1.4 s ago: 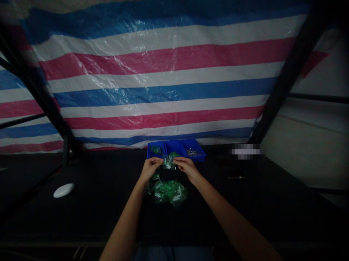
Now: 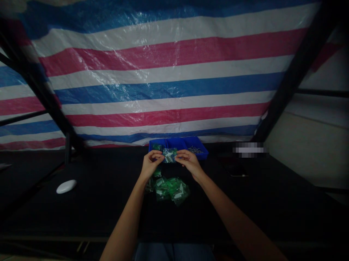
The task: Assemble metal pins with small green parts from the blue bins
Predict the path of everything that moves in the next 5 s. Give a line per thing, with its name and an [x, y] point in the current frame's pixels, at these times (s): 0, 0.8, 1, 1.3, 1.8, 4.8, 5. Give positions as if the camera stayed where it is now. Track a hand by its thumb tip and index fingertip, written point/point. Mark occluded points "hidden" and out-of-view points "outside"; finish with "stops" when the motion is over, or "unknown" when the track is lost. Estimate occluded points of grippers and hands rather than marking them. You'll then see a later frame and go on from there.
small clear bag of green parts: [170, 156] [170, 157] [169, 157] [170, 157] [156, 150] hidden hidden
left hand: [165, 158]/[162, 154] [164, 159]/[164, 157] [163, 157]/[165, 156] [165, 159]/[164, 157] [151, 149]/[150, 147] [168, 155]/[170, 156] [155, 146]/[156, 148]
right hand: [175, 159]/[176, 154] [177, 158]/[176, 157] [178, 156]/[175, 156] [177, 158]/[175, 155] [178, 156]/[176, 154] [163, 174]/[161, 167] [165, 170]/[163, 162]

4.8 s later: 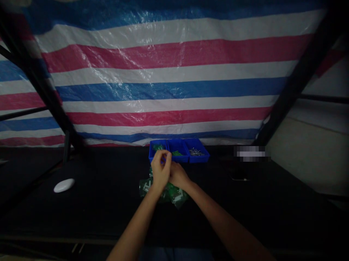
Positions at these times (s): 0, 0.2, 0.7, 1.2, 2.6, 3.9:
small clear bag of green parts: [162, 175] [162, 175] [172, 158] stops
left hand: [170, 157]/[172, 157] [156, 147]/[158, 149] [169, 156]/[170, 163] [169, 156]/[169, 163] [168, 158]/[166, 155] [168, 159]/[168, 157]
right hand: [163, 175]/[162, 169] [166, 171]/[164, 163] [174, 162]/[177, 153] [178, 158]/[177, 153] stops

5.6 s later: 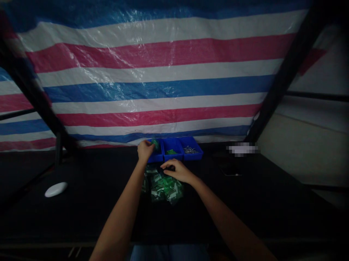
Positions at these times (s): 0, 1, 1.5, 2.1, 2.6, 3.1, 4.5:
small clear bag of green parts: [152, 172] [152, 172] [152, 172] [152, 172] [159, 165] [166, 158] [165, 157]
left hand: [154, 145]/[151, 145] [154, 150]/[149, 153] [155, 173]/[150, 166] [152, 172]/[150, 164] [157, 162]/[155, 155] [160, 158]/[161, 158] [160, 158]/[158, 154]
right hand: [165, 172]/[161, 168] [162, 176]/[161, 173] [166, 170]/[165, 168] [167, 169]/[165, 168] [166, 163]/[164, 162] [172, 156]/[171, 158] [172, 158]/[173, 153]

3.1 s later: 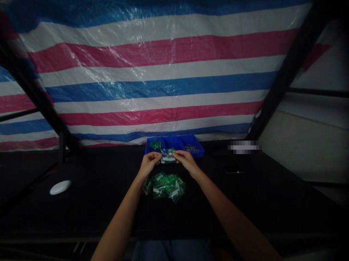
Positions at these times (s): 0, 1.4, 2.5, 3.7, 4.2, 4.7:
small clear bag of green parts: [167, 156] [166, 155] [167, 155] [154, 145] [157, 146] [157, 146]
left hand: [162, 156]/[162, 156] [161, 156]/[159, 152] [161, 155]/[161, 155] [147, 144]/[147, 143] [149, 149]/[148, 145] [152, 150]/[147, 149]
right hand: [173, 154]/[172, 155] [173, 156]/[174, 151] [175, 156]/[172, 153] [183, 154]/[183, 148] [183, 155]/[183, 149] [182, 156]/[183, 152]

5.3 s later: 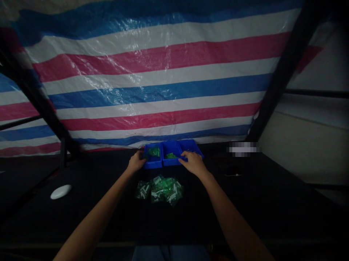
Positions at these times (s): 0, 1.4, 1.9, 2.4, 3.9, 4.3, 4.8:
small clear bag of green parts: [143, 191] [169, 156] stops
left hand: [146, 159]/[144, 154] [167, 151]/[166, 154] [165, 154]/[165, 155] [165, 155]/[165, 156] [166, 158]/[162, 149] [165, 156]/[162, 148] [163, 155]/[166, 154]
right hand: [180, 159]/[181, 157] [174, 155]/[173, 157] [176, 153]/[175, 155] [176, 154]/[175, 155] [175, 154]/[174, 152] stops

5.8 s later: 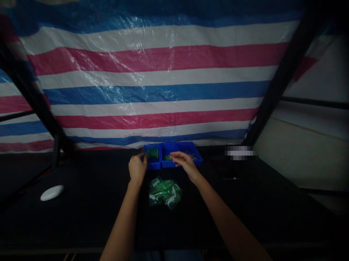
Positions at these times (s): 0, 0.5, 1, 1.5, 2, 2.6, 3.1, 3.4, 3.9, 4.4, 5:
small clear bag of green parts: [156, 183] [156, 183] [156, 183] [160, 183] [170, 163] [170, 157] [168, 157] [169, 156] [169, 157] [169, 158] [170, 160]
left hand: [147, 155]/[145, 154] [152, 157]/[148, 155] [153, 156]/[152, 153] [152, 154]/[153, 152] [165, 160]/[166, 160] [165, 159]/[165, 159] [163, 157]/[163, 156] [164, 158]/[163, 155] [164, 158]/[162, 154] [161, 156]/[164, 157] [166, 161]/[165, 154]
right hand: [174, 158]/[171, 154] [171, 161]/[169, 158] [158, 183]/[160, 176] [161, 178]/[160, 177] [174, 157]/[174, 158] [176, 154]/[174, 155] [180, 150]/[174, 154] [175, 156]/[176, 155] [175, 158]/[175, 153] [176, 158]/[176, 158] [175, 161]/[174, 162]

